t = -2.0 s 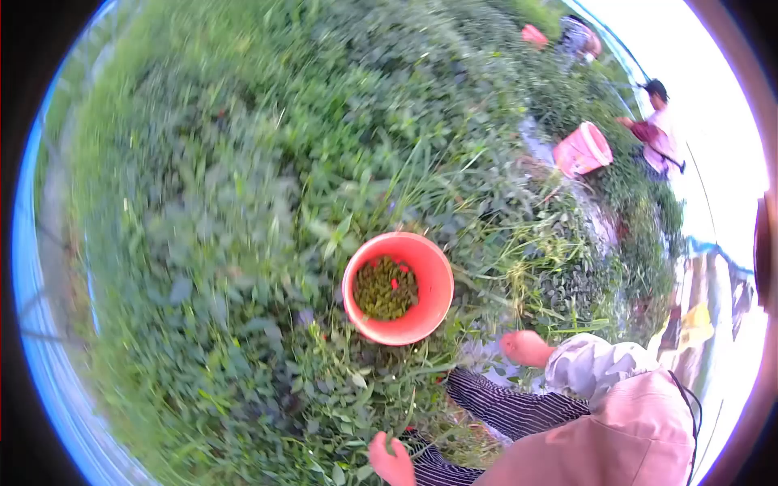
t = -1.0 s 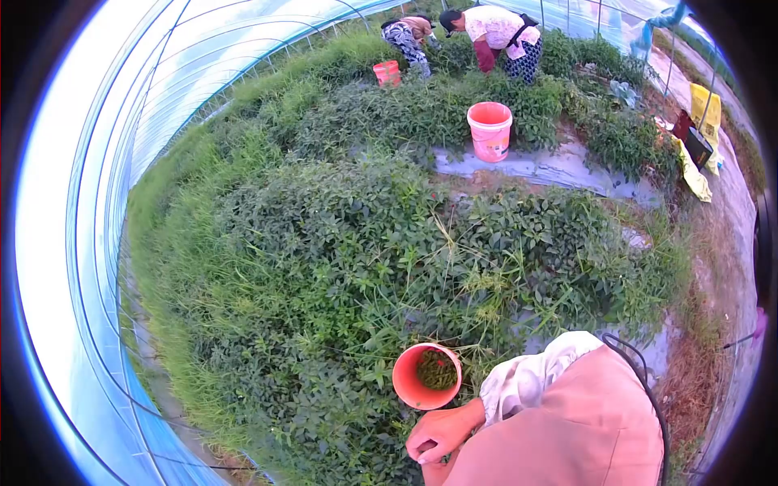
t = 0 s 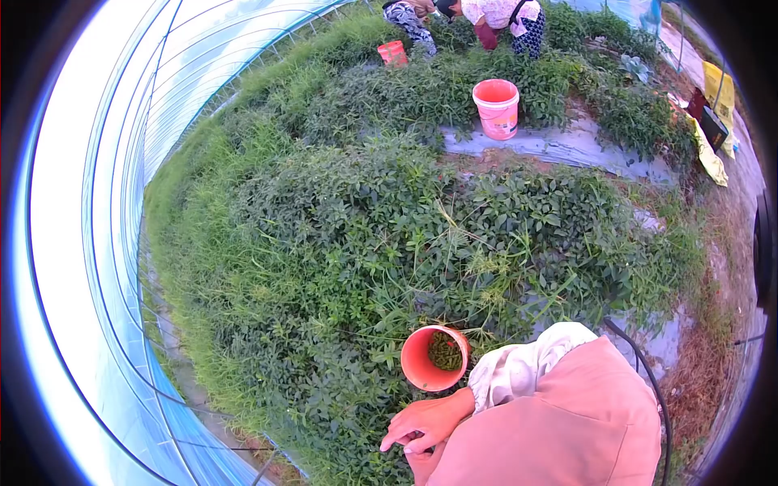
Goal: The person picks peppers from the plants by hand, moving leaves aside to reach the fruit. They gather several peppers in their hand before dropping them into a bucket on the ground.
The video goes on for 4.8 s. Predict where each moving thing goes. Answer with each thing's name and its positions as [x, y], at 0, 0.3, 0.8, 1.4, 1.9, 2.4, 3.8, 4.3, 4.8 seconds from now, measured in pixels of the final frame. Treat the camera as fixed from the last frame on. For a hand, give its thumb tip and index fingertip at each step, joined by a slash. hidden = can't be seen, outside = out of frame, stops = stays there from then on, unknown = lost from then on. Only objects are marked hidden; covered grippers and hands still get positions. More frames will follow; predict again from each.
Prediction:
left hand: [454, 445]/[450, 437] [456, 441]/[453, 432] [455, 435]/[453, 426] [447, 434]/[445, 425] [439, 431]/[438, 421] [436, 426]/[436, 417] [439, 423]/[440, 414] stops
right hand: [412, 450]/[386, 448] [417, 444]/[392, 440] [424, 437]/[397, 434] [421, 438]/[394, 435] [420, 434]/[392, 428] [412, 427]/[388, 424] [417, 422]/[394, 418] [413, 419]/[391, 414] [409, 419]/[388, 415]

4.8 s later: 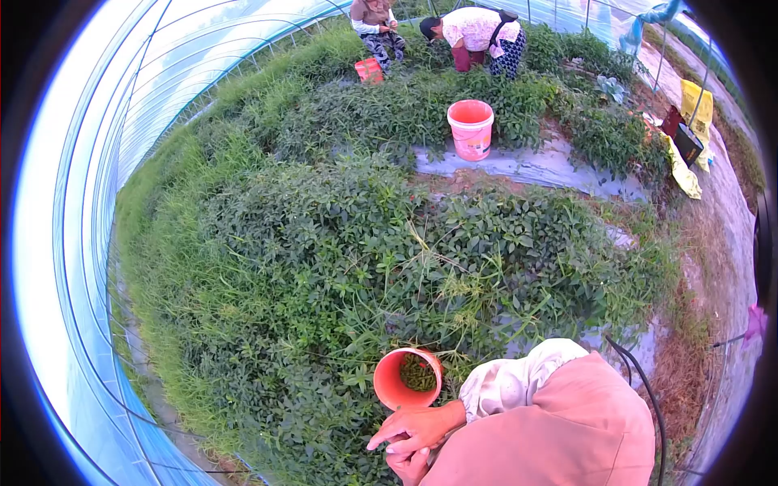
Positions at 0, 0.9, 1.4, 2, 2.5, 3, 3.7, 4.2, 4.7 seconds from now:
left hand: [419, 448]/[422, 438] [417, 446]/[421, 440] [425, 451]/[428, 443] [432, 454]/[434, 447] [430, 455]/[434, 448] [432, 456]/[435, 449] [436, 456]/[437, 444] [431, 455]/[435, 447] [430, 453]/[433, 448]
right hand: [393, 450]/[370, 446] [389, 449]/[367, 444] [393, 450]/[370, 446] [402, 452]/[381, 450] stops

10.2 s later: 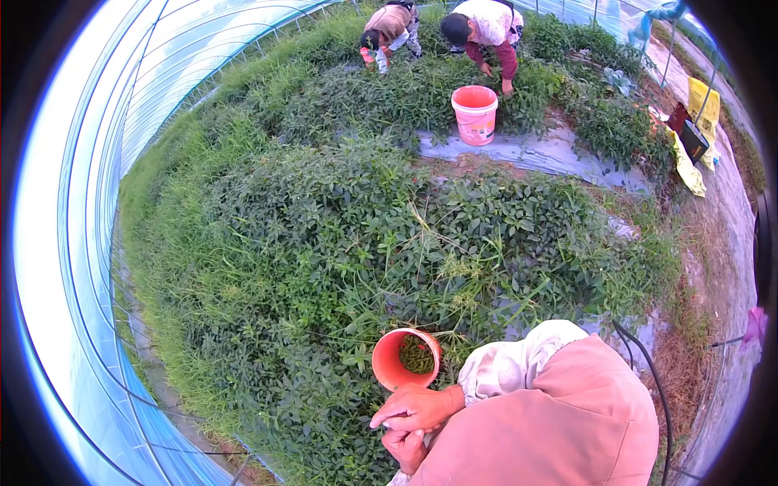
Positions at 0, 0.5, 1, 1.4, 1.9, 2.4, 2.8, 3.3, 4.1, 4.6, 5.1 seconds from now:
left hand: [417, 430]/[422, 426] [417, 431]/[423, 424] [413, 429]/[418, 422] [412, 427]/[419, 421] [408, 423]/[416, 418] [407, 424]/[414, 417] [409, 424]/[416, 417] [409, 422]/[415, 416] [406, 419]/[412, 415] [403, 425]/[409, 420] [396, 466]/[402, 459]
right hand: [391, 424]/[374, 423] [389, 424]/[371, 423] [387, 421]/[370, 420] [386, 418]/[369, 418] [383, 413]/[370, 414] [383, 414]/[369, 414] [385, 414]/[371, 415] [382, 415]/[366, 416] [384, 409]/[369, 411] [381, 412]/[368, 414] [450, 367]/[444, 353]

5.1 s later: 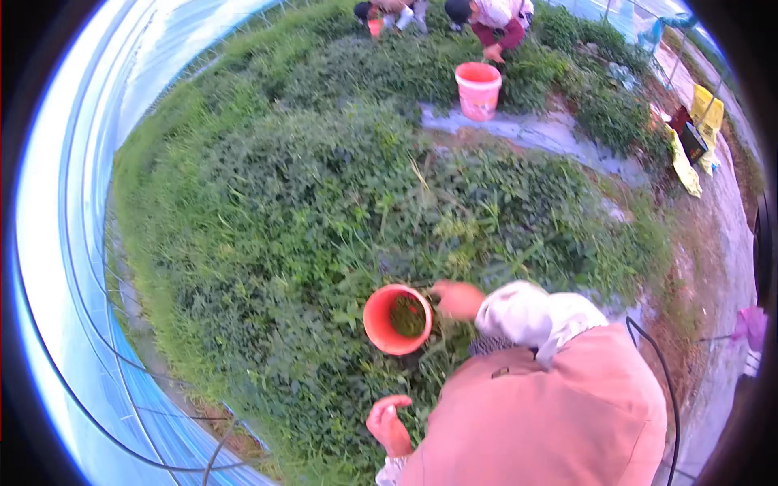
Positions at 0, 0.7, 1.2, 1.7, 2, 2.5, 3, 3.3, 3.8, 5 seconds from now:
leafy pepper plant branch: hidden hidden hidden hidden hidden [544, 249] [544, 249] [553, 248] [547, 254] [532, 267]
left hand: [392, 408]/[398, 401] [454, 381]/[457, 375] [535, 305]/[537, 301] [541, 259]/[543, 257] [526, 223]/[526, 222] [547, 299]/[536, 307] [542, 251]/[533, 241] [553, 248]/[544, 232] [554, 248]/[546, 240] [528, 257]/[526, 257]
right hand: [447, 309]/[441, 296] [601, 304]/[600, 309] [577, 319]/[574, 319] [578, 285]/[575, 284] [562, 260]/[560, 261] [539, 223]/[537, 214] [556, 261]/[549, 247] [550, 273]/[547, 264] [552, 279]/[551, 274] [562, 267]/[557, 256]

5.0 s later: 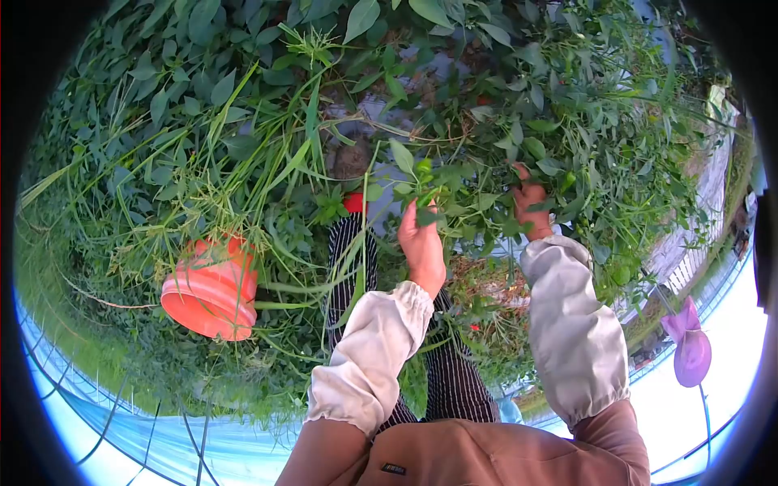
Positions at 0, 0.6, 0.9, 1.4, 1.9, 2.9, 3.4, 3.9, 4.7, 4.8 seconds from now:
handful of green peppers: [424, 169] [424, 169] [475, 182] [531, 222] hidden hidden [521, 250] hidden hidden hidden
leafy pepper plant branch: [440, 204] [454, 205] [457, 207] [486, 223] [498, 229] [501, 224] [485, 217] [491, 214] [477, 216] [477, 190]
left hand: [431, 203]/[425, 191] [450, 216]/[455, 200] [466, 215]/[471, 201] [483, 236]/[486, 224] [505, 248]/[504, 242] [506, 251]/[505, 248] [501, 257]/[504, 252] [504, 251]/[505, 248] [468, 258]/[467, 252] [466, 214]/[467, 202]
right hand: [513, 190]/[509, 160] [489, 163]/[484, 174] [484, 174]/[483, 183] [539, 222]/[531, 209] [510, 256]/[522, 251] [563, 171]/[570, 187] [521, 220]/[498, 230] [265, 317]/[254, 289] [537, 204]/[544, 182] [530, 205]/[539, 180]

